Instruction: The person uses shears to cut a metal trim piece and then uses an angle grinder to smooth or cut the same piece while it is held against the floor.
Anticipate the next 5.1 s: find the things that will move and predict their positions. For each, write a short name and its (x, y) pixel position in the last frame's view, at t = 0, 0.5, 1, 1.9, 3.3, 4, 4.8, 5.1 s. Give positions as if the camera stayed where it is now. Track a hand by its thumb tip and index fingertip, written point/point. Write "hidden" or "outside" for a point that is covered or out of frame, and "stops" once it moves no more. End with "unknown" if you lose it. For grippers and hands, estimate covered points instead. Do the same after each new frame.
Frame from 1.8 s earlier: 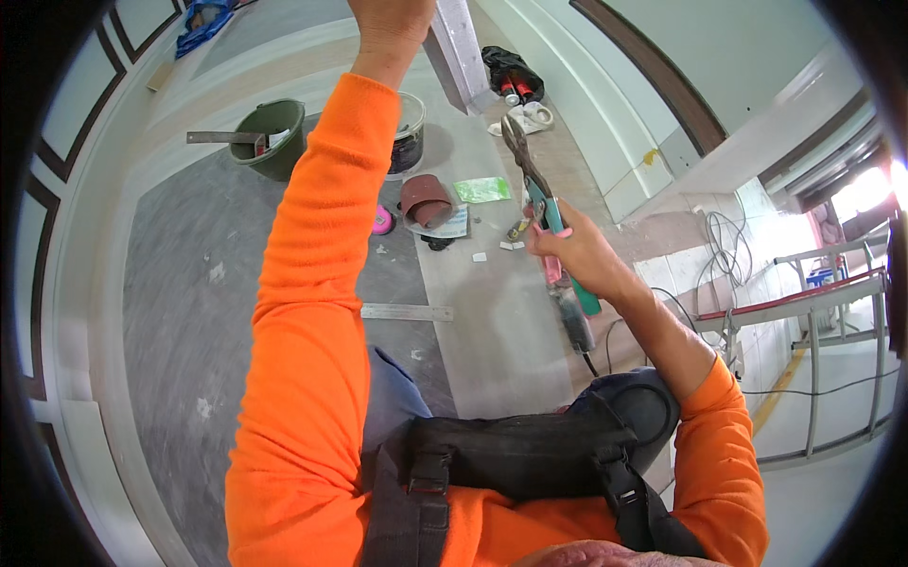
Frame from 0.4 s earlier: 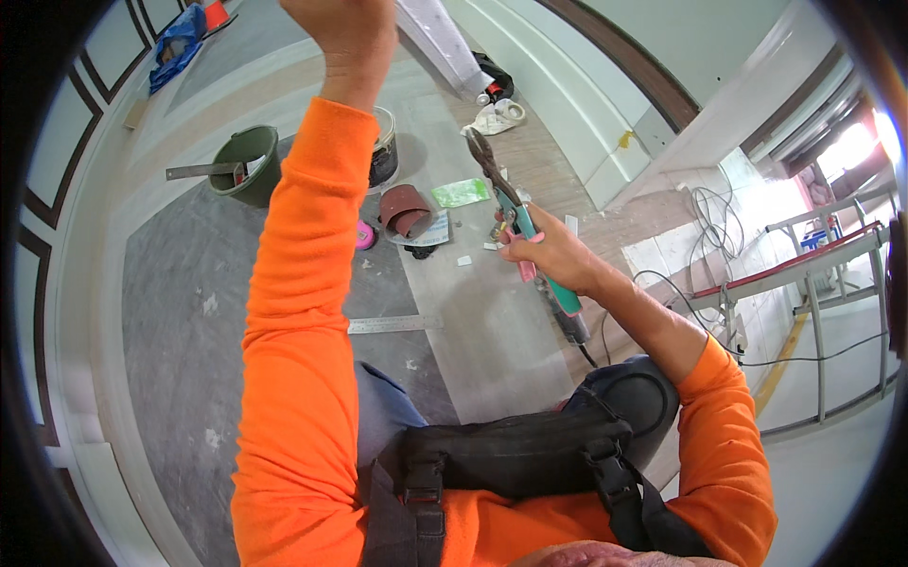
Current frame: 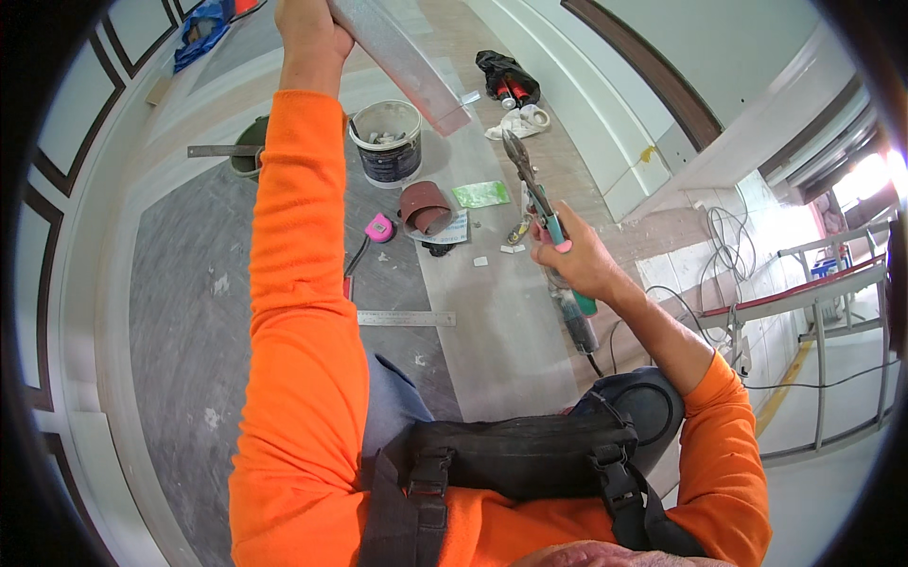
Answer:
silver metal trim piece: (380, 40) (386, 43) (378, 54) (381, 54) (394, 58) (399, 62) (507, 76) (450, 63)
teal and pink tin snips: (543, 210) (542, 209) (537, 217) (520, 231) (522, 232) (524, 231) (534, 234) (538, 223)
right hand: (533, 253)/(539, 213) (532, 256)/(539, 208) (531, 268)/(533, 215) (522, 287)/(505, 246) (517, 276)/(509, 247) (520, 270)/(518, 250) (529, 269)/(532, 256) (529, 262)/(529, 243)

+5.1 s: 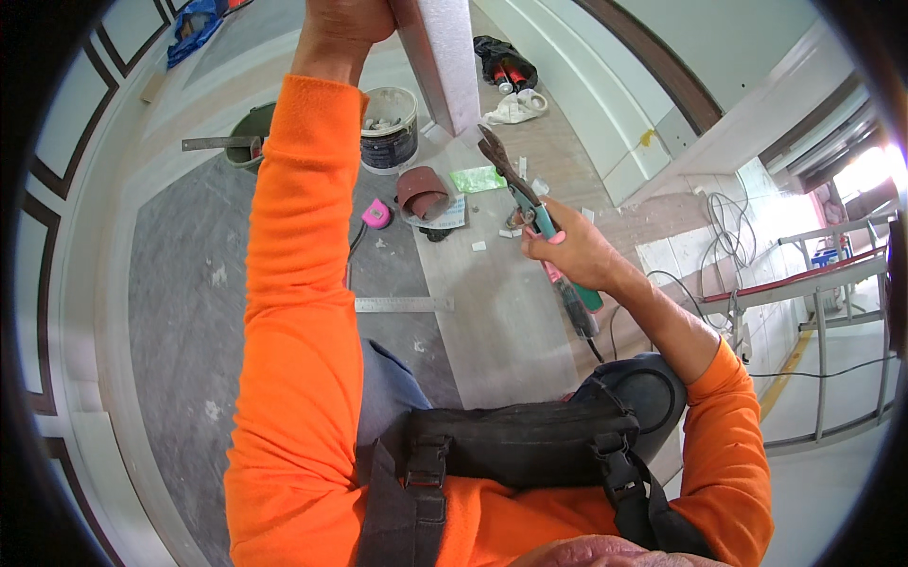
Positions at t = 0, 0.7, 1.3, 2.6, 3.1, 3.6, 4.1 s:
silver metal trim piece: (437, 43) (430, 52) (415, 82) (452, 18) (421, 23) (435, 28) (440, 33)
teal and pink tin snips: (533, 206) (570, 177) (578, 189) (563, 186) (536, 196) (544, 197) (548, 200)
right hand: (525, 245)/(525, 226) (565, 216)/(575, 179) (575, 224)/(589, 183) (552, 220)/(540, 201) (529, 244)/(525, 211) (531, 236)/(528, 207) (536, 230)/(535, 208)

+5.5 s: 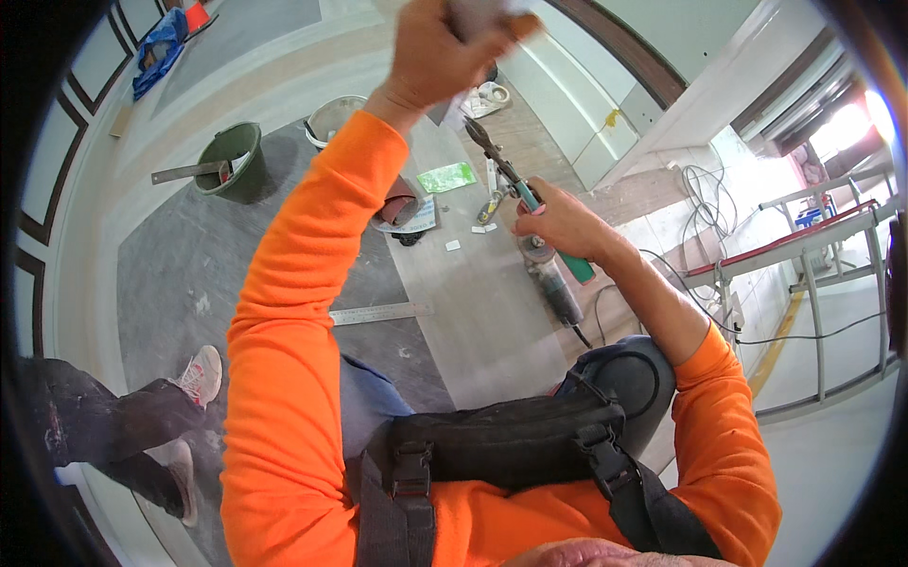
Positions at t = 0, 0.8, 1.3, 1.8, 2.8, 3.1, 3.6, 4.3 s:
silver metal trim piece: (475, 26) (341, 43) (339, 40) (382, 46) (413, 57) (415, 58) (416, 58) (461, 116)
left hand: (502, 1)/outside (286, 13)/(315, 13) (294, 4)/(328, 11) outside outside outside outside outside

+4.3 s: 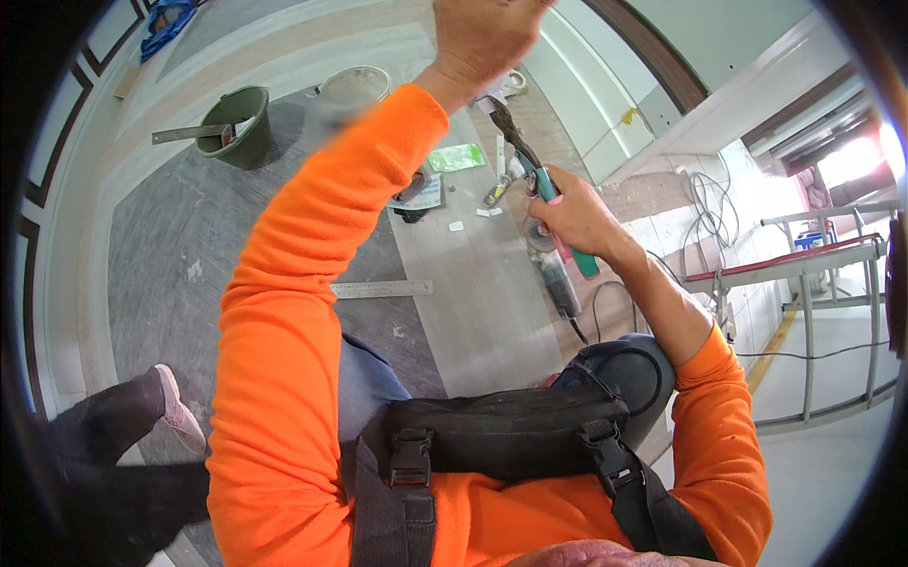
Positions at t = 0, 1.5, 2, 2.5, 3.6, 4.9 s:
silver metal trim piece: (490, 94) (432, 30) (441, 22) (372, 11) outside (530, 40)
teal and pink tin snips: (536, 174) (568, 43) (551, 18) (533, 188) (473, 325) (473, 325)
left hand: outside (397, 1)/(413, 11) outside outside outside (546, 58)/(525, 48)
right hand: (532, 205)/(542, 198) (567, 78)/(584, 32) (568, 60)/(585, 15) (530, 213)/(540, 190) (438, 138)/(453, 106) (516, 4)/(533, 19)

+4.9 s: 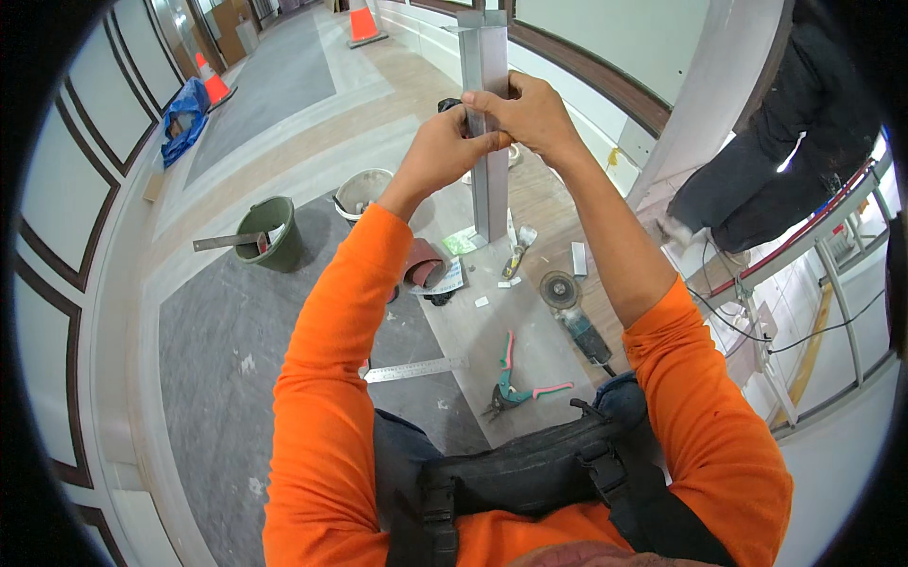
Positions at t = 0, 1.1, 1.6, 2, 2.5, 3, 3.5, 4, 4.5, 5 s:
silver metal trim piece: (487, 128) (481, 123) (481, 124) (481, 126) (459, 247) (460, 324) (445, 331) stops
teal and pink tin snips: (509, 388) (509, 388) (509, 388) (509, 388) (509, 388) (509, 388) (511, 385) (487, 429) (497, 420) (497, 420)
corded angle grinder: (579, 325) (579, 325) (579, 325) (579, 325) (579, 325) (572, 324) (576, 331) (573, 343) (592, 314) (592, 314)
left hand: (507, 137)/(490, 132) (498, 135)/(486, 120) (497, 134)/(486, 118) (498, 134)/(484, 119) (487, 242)/(467, 215) (456, 338)/(458, 317) (498, 358)/(481, 345) (517, 418)/(501, 395) (604, 372)/(596, 366) (593, 369)/(578, 353)
right hand: (467, 99)/(490, 103) (463, 94)/(483, 87) (462, 95)/(484, 84) (461, 97)/(484, 86) (544, 240)/(543, 220) (574, 338)/(588, 317) (563, 335)/(569, 330) (564, 339)/(564, 335) (595, 300)/(581, 304) (591, 307)/(574, 312)

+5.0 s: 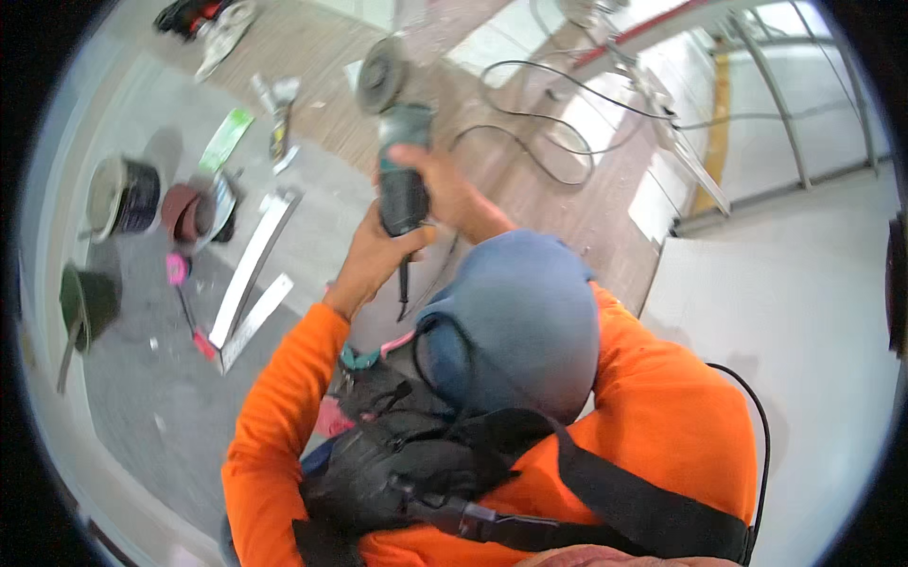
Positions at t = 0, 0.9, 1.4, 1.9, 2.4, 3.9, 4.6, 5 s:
silver metal trim piece: (250, 265) (250, 265) (250, 265) (277, 240) (278, 238) (292, 242) stops
corded angle grinder: (402, 153) (431, 158) (431, 170) (470, 143) (441, 179) (422, 174) stops
left hand: (435, 228)/(410, 207) (471, 229)/(430, 206) (447, 234)/(409, 210) (306, 225)/(290, 206) (316, 213)/(299, 199) (329, 226)/(314, 212) stops
right hand: (396, 145)/(380, 159) (467, 137)/(419, 151) (424, 169)/(423, 173) (458, 164)/(464, 142) (439, 197)/(446, 172) (420, 193)/(429, 166) (420, 194)/(428, 170) (422, 197)/(431, 179)

